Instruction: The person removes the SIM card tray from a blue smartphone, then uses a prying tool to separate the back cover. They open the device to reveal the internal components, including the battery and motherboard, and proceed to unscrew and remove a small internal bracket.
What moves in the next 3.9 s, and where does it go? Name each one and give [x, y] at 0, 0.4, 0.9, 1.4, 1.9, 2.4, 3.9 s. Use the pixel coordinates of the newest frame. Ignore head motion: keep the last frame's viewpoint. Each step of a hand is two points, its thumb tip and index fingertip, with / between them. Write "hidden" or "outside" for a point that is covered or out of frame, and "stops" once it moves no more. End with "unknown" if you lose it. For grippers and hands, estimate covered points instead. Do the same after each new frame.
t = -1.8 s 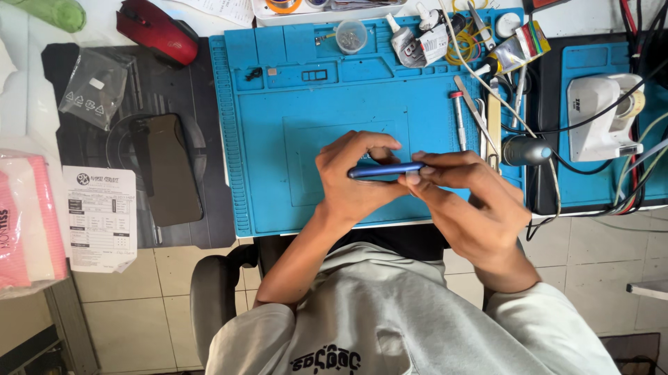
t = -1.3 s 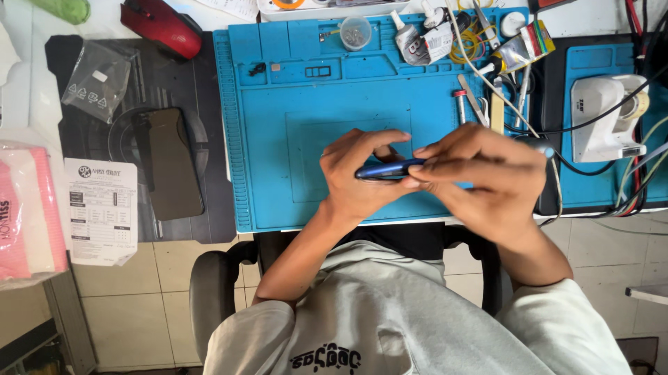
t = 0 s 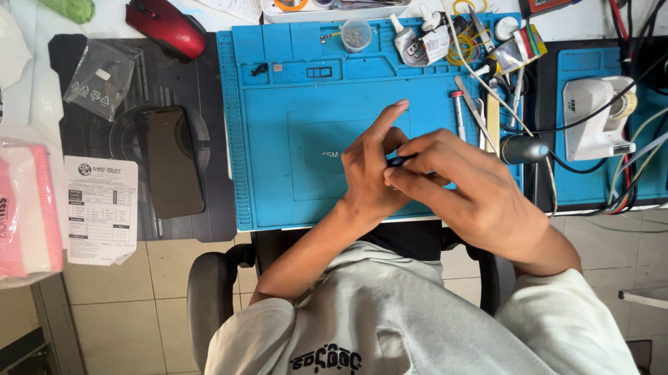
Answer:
blue smartphone body: [398, 162] [376, 153] [319, 162] [300, 169] [338, 160] [344, 161] [370, 169]
blue phone back cover: [398, 159] [374, 143] [321, 154] [302, 154] [351, 134] [402, 87] [369, 96]
small flat prying pick: hidden [447, 102] [384, 144] [331, 146] [387, 130] hidden [456, 74]
left hand: [428, 150]/[397, 103] [417, 153]/[340, 98] [321, 152]/[286, 107] [265, 160]/[250, 97] [320, 150]/[299, 101] [331, 192]/[309, 119] [323, 142]/[323, 69]
right hand: [405, 189]/[393, 172] [430, 110]/[435, 87] [382, 175]/[376, 134] [339, 201]/[326, 135] [397, 171]/[386, 119] [472, 75]/[431, 99] [452, 71]/[444, 59]

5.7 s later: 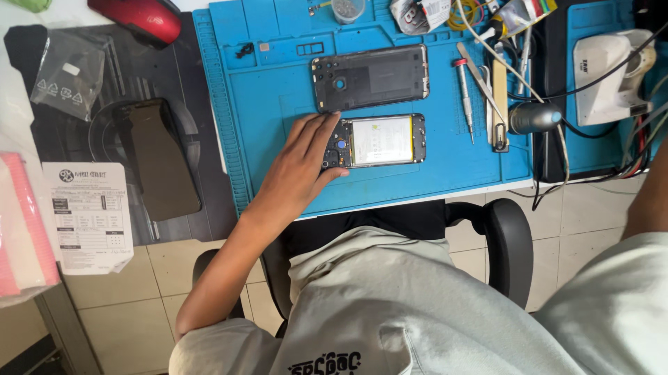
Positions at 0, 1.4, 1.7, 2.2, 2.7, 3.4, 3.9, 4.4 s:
blue smartphone body: [374, 142] [380, 145] [381, 148] [375, 157] [356, 158] [351, 162] [355, 151] [346, 149]
silver screwdriver with red cap: [466, 98] [429, 104] [383, 113] [362, 127] hidden hidden hidden hidden
left hand: [349, 177]/[333, 113] [321, 151]/[346, 115] [326, 147]/[347, 118] [327, 151]/[348, 125] [308, 145]/[321, 121] [317, 130]/[329, 111] [332, 131]/[335, 111] [332, 138]/[333, 122]

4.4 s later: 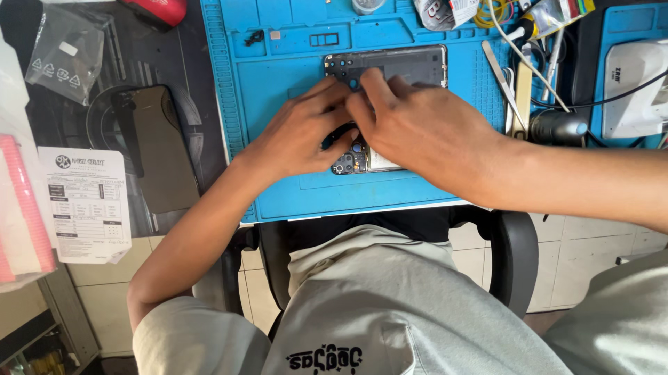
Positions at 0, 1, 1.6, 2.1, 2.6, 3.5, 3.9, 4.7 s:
blue smartphone body: [371, 158] [378, 155] [385, 140] [367, 155] [367, 155] [367, 155] [367, 155] [368, 149]
left hand: [351, 137]/[353, 121] [355, 145]/[353, 126] [359, 136]/[356, 126] [357, 115]/[359, 103] [364, 112]/[366, 105] [357, 114]/[371, 68] [341, 123]/[351, 61] [344, 151]/[352, 127]
right hand: [398, 131]/[385, 101] [401, 127]/[384, 113] [412, 133]/[392, 113] [413, 153]/[396, 138] [411, 162]/[400, 146] [387, 167]/[386, 139] [395, 147]/[386, 126] [407, 150]/[390, 131]

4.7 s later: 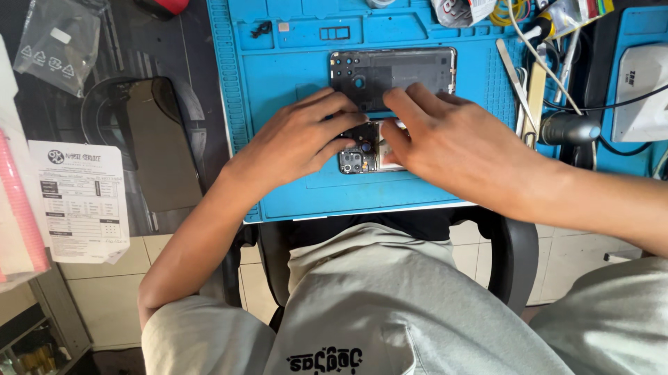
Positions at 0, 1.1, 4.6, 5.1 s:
blue smartphone body: [382, 149] [389, 152] [458, 183] [458, 183]
silver screwdriver with red cap: hidden hidden outside [646, 188]
left hand: [352, 148]/[361, 123] [363, 162]/[362, 150] outside [544, 200]/[548, 170]
right hand: [419, 149]/[402, 129] [431, 158]/[403, 137] outside outside/[650, 180]

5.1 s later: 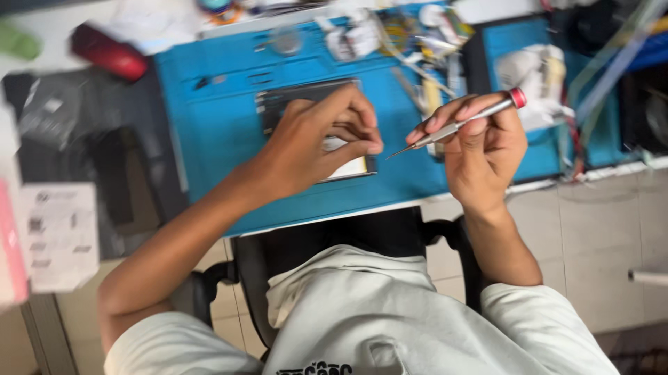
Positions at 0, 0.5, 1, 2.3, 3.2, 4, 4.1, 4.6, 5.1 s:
blue smartphone body: [339, 161] [339, 161] [339, 161] [339, 161] [339, 161] [339, 161] [339, 161] [314, 163] [315, 166]
silver screwdriver with red cap: [457, 125] [368, 95] [360, 94] [369, 98] [376, 88] [313, 130] [311, 134] [298, 137] [281, 144]
left hand: [379, 150]/[369, 124] [315, 145]/[304, 116] [313, 147]/[302, 123] [315, 140]/[307, 131] [328, 129]/[323, 124] [305, 113]/[316, 104] [289, 112]/[297, 103] [292, 159]/[293, 146] [300, 168]/[294, 151]
right hand: [477, 124]/[464, 120] [375, 92]/[374, 92] [367, 82]/[364, 87] [363, 101]/[373, 91] [368, 89]/[375, 80] [309, 141]/[314, 105] [308, 144]/[313, 113] [298, 148]/[301, 116] [285, 152]/[279, 134]

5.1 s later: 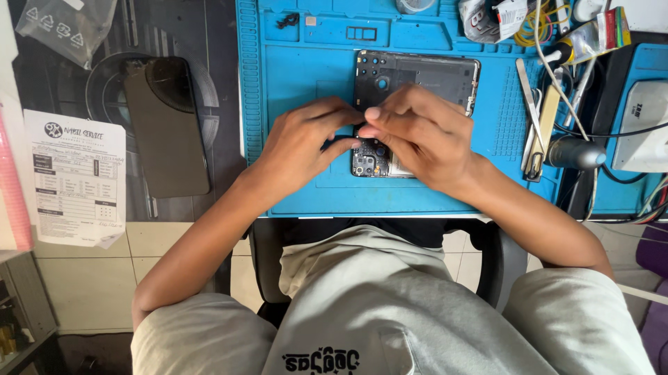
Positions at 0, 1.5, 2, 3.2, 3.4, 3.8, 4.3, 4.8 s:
silver screwdriver with red cap: [365, 124] [381, 110] [384, 110] [374, 120] hidden hidden hidden hidden
left hand: [357, 144]/[356, 121] [360, 144]/[359, 122] [361, 144]/[357, 125] [348, 106]/[350, 98] [359, 98]/[363, 89] [417, 79]/[421, 73] [337, 179]/[333, 136] [317, 222]/[334, 207]
right hand: [362, 133]/[372, 115] [376, 100]/[375, 78] [379, 104]/[382, 77] [363, 136]/[377, 99] [358, 140]/[380, 106] [344, 164]/[357, 151] [357, 148]/[368, 112] [365, 135]/[369, 83]

